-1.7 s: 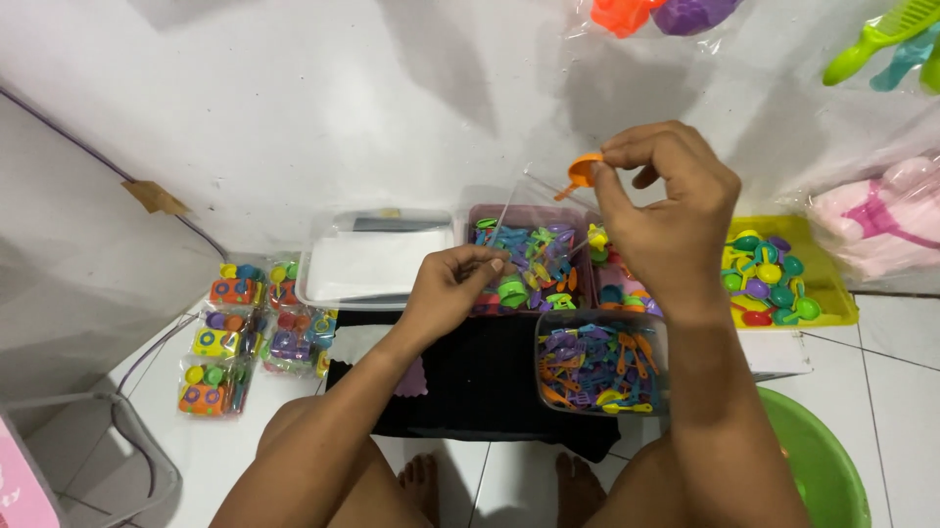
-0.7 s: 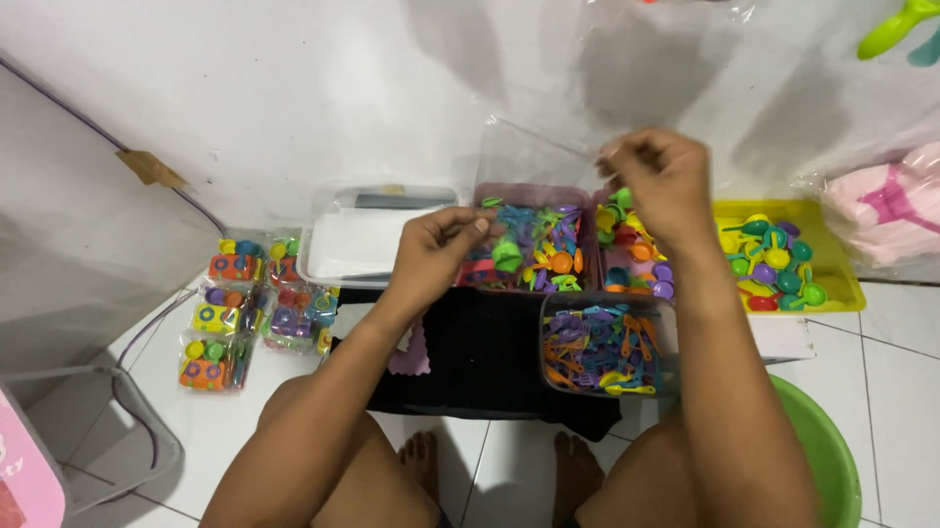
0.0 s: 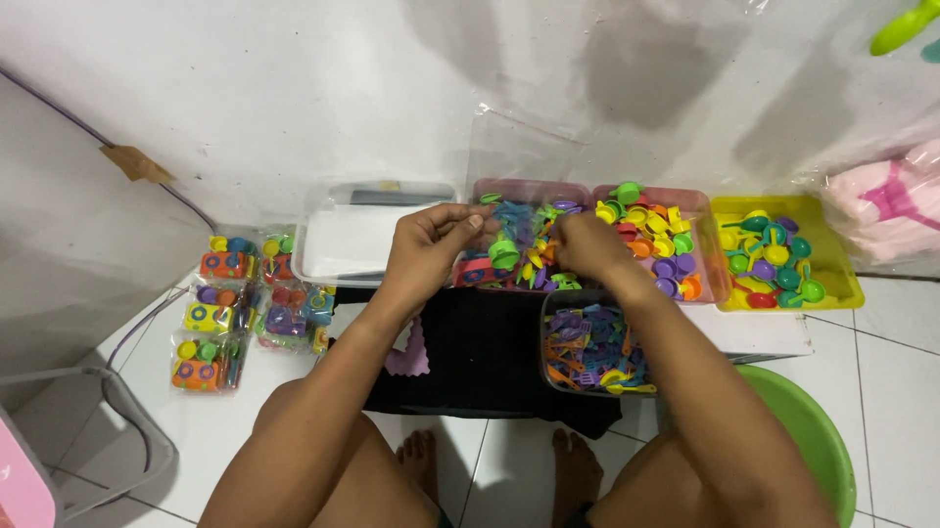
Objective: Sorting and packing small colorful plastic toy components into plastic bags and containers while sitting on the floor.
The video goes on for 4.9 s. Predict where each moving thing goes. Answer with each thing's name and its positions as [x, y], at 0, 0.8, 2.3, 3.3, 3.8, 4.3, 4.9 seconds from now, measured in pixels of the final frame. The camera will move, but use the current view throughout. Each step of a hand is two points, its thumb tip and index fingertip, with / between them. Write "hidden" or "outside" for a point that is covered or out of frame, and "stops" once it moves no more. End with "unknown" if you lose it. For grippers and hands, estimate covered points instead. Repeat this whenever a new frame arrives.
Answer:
clear plastic bag with pink toy stove set: [510, 217] [542, 241] [551, 247] stops
orange toy frying pan: [583, 227] [613, 165] [555, 183] [539, 206] [536, 213] [531, 217] [526, 231]
left hand: [480, 219]/[488, 207] [515, 250]/[524, 244] [531, 288]/[535, 256] [533, 286]/[539, 261] stops
right hand: [564, 249]/[563, 242] [631, 153]/[624, 137] [556, 194]/[570, 187] [544, 200]/[546, 186] [546, 199]/[547, 185] [543, 205]/[553, 194] [538, 210]/[548, 203]

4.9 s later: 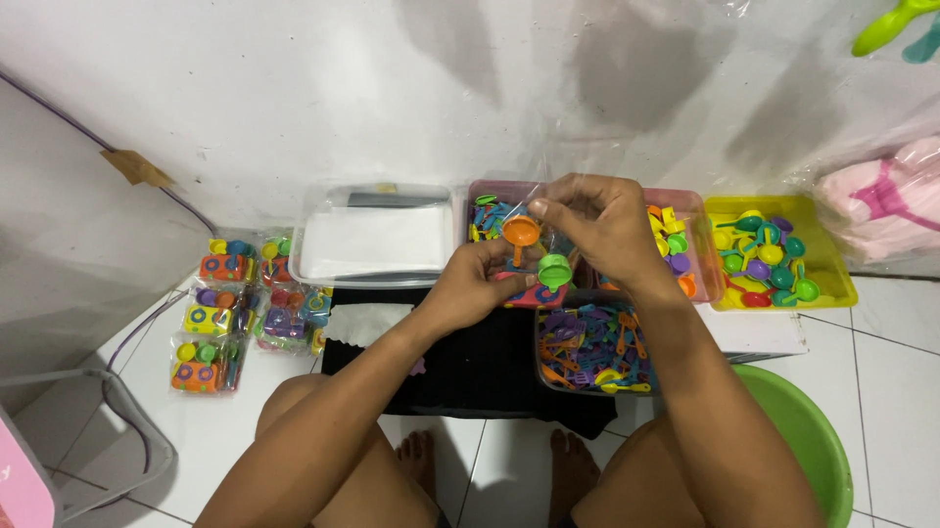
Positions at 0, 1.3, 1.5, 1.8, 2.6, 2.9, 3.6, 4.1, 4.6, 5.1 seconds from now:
clear plastic bag with pink toy stove set: [543, 252] [547, 255] [550, 255] [553, 258] [541, 235] [536, 231] [527, 238] [535, 240] [530, 244] [524, 247]
orange toy frying pan: [520, 232] [532, 240] [539, 245] [538, 248] [526, 235] [515, 231] [510, 249] [519, 256] [513, 257] [504, 253]
left hand: [534, 284]/[536, 263] [535, 302]/[541, 248] [530, 294]/[535, 250] [528, 293]/[538, 253] [511, 266]/[523, 220] [512, 254]/[518, 214] [505, 225]/[510, 211] [500, 229]/[501, 217] [496, 224]/[478, 200] [493, 223]/[480, 209]
right hand: [532, 211]/[542, 204] [533, 234]/[536, 218] [541, 239]/[540, 225] [541, 235]/[541, 221] [552, 209]/[551, 172] [545, 215]/[547, 197] [566, 219]/[566, 208] [575, 226]/[578, 211] [577, 222]/[594, 187] [574, 225]/[601, 182]

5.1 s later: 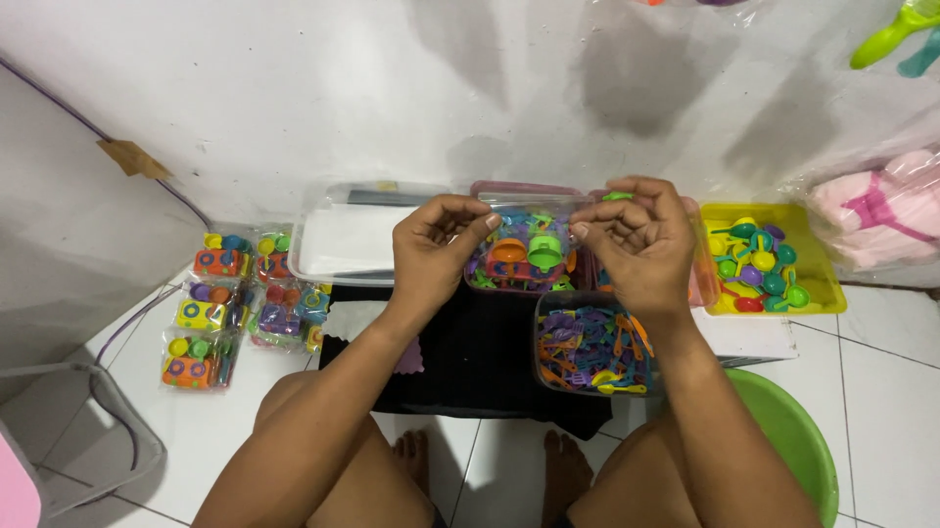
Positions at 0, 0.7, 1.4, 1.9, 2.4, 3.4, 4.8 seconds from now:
clear plastic bag with pink toy stove set: [529, 246] [535, 242] [545, 265] [533, 220] [534, 208] [311, 144] [215, 130]
orange toy frying pan: [508, 252] [518, 247] [525, 254] [515, 202] [514, 188] [261, 129] [199, 107]
left hand: [499, 222]/[486, 208] [505, 229]/[504, 212] [527, 280]/[508, 209] [519, 253]/[510, 212] [519, 251]/[507, 206] [292, 206]/[274, 163] [188, 154]/[159, 133]
right hand: [579, 226]/[608, 183] [575, 227]/[578, 213] [590, 216]/[592, 207] [560, 259]/[575, 193] [561, 242]/[582, 188] [755, 203]/[723, 184] unknown

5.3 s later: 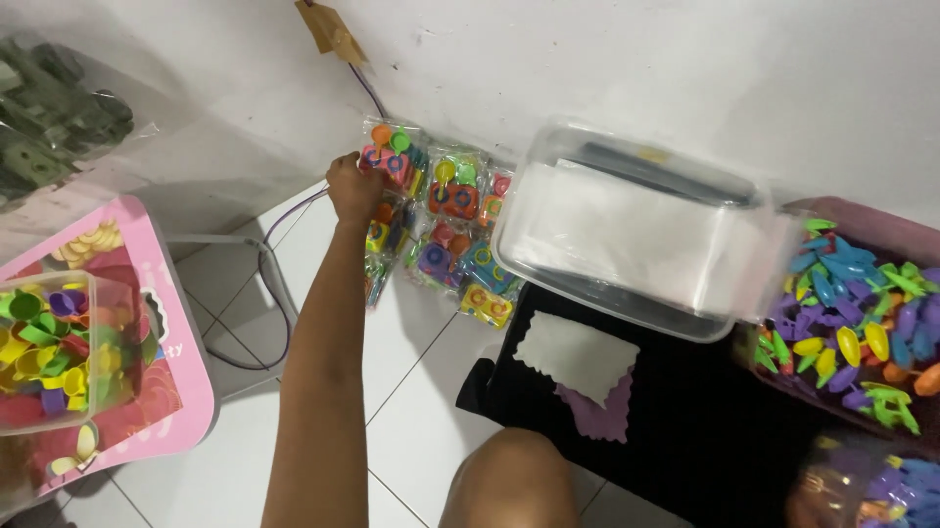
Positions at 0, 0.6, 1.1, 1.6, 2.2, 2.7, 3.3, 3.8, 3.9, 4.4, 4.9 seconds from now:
clear plastic bag with pink toy stove set: [388, 154] [328, 201] stops
orange toy frying pan: [382, 135] [320, 186] stops
purple and grey wiping cloths: [582, 368] [582, 368] [707, 323] [812, 302] outside outside outside [837, 460] [837, 465] outside [836, 308]
green toy stove: hidden hidden hidden hidden outside outside hidden hidden hidden [859, 464] [764, 341]
left hand: [373, 170]/[358, 156] [513, 322]/[534, 296] [544, 324]/[541, 320] [624, 322]/[620, 320] [693, 332]/[683, 280] [638, 280]/[638, 270] [566, 214]/[561, 199] [510, 219]/[507, 236] [504, 220]/[502, 236] [517, 229]/[520, 222] [569, 300]/[572, 282]

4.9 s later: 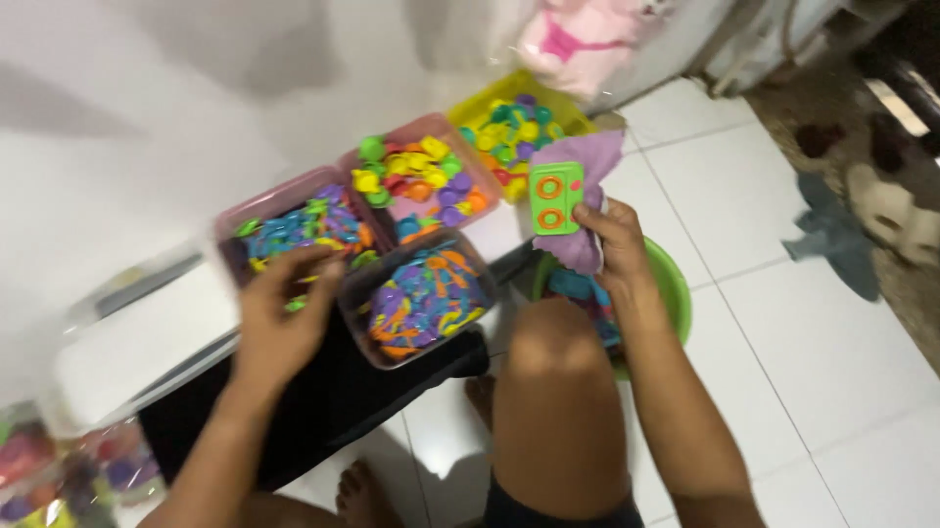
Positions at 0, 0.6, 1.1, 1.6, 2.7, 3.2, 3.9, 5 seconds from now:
purple and grey wiping cloths: [587, 183] [355, 216] [275, 200] [278, 222] [268, 218] [264, 236] [243, 218] [245, 245]
green toy stove: [557, 198] [287, 241] [229, 216] [197, 243] [147, 240] [137, 245] [141, 249] [177, 241]
left hand: [334, 273]/[327, 249] [307, 244]/[293, 227] [261, 234]/[277, 205] [225, 235]/[250, 202] [241, 244]/[217, 169] [231, 244]/[210, 156] [245, 236]/[223, 188] [258, 253]/[247, 235]
right hand: [578, 210]/[576, 207] [359, 170]/[375, 218] [266, 252]/[301, 265] [279, 239]/[268, 230] [278, 190]/[270, 187] [272, 185]/[261, 184] [253, 191]/[236, 189] [241, 199]/[227, 201]

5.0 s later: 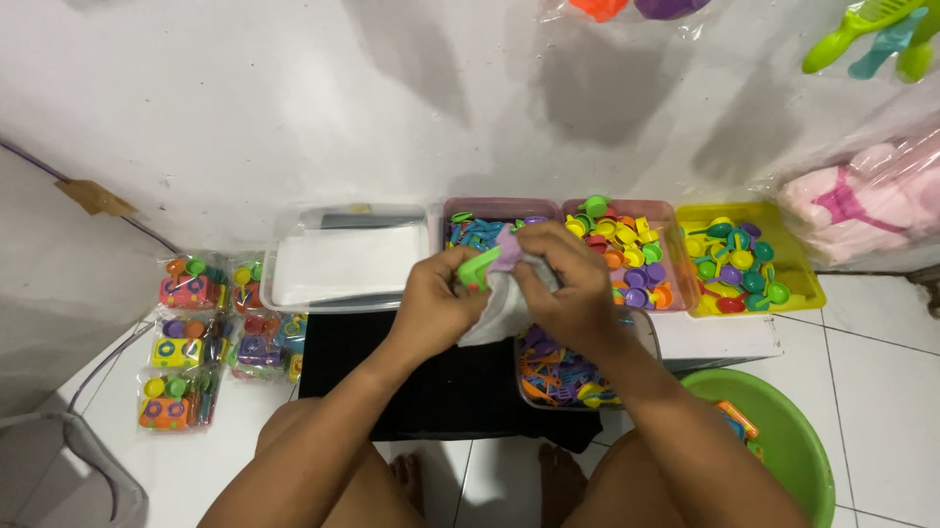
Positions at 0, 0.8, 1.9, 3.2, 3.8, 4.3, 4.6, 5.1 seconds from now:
purple and grey wiping cloths: [504, 289] [515, 308] [503, 295] [500, 264] [498, 255] [493, 256] [493, 250] [503, 245]
green toy stove: [479, 270] [487, 291] [476, 276] [480, 258] [474, 241] [482, 219] [480, 229] [468, 235]
left hand: [493, 298]/[493, 281] [492, 306]/[518, 291] [486, 296]/[492, 284] [475, 247]/[488, 261] [451, 237]/[471, 242] [465, 241]/[486, 228] [482, 263]/[484, 235] [461, 240]/[467, 207]
right hand: [516, 257]/[511, 255] [513, 273]/[523, 270] [513, 261]/[505, 253] [506, 258]/[498, 246] [497, 263]/[479, 245] [495, 265]/[486, 232] [496, 267]/[479, 245] [514, 261]/[500, 250]

